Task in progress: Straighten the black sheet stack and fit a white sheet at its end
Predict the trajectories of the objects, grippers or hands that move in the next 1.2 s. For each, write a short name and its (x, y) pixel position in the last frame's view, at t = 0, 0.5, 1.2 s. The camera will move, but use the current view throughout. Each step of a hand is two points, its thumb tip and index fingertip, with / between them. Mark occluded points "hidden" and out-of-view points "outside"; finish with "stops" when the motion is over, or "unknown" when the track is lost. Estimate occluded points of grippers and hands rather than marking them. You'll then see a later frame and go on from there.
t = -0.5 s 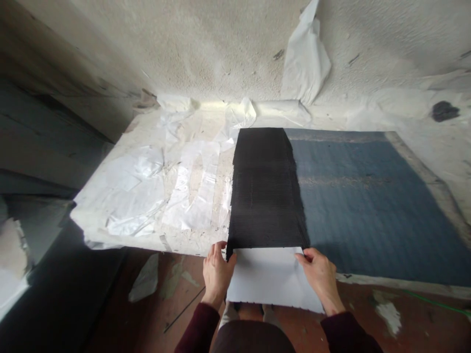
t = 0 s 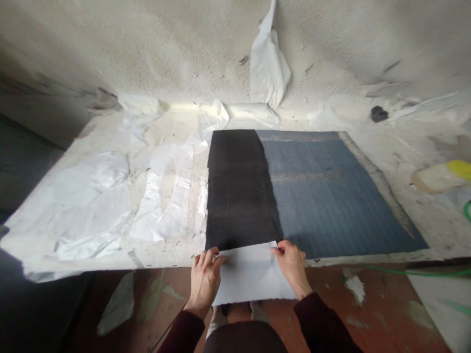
left hand: (215, 262)/(223, 260) (224, 271)/(232, 262) (257, 282)/(264, 267)

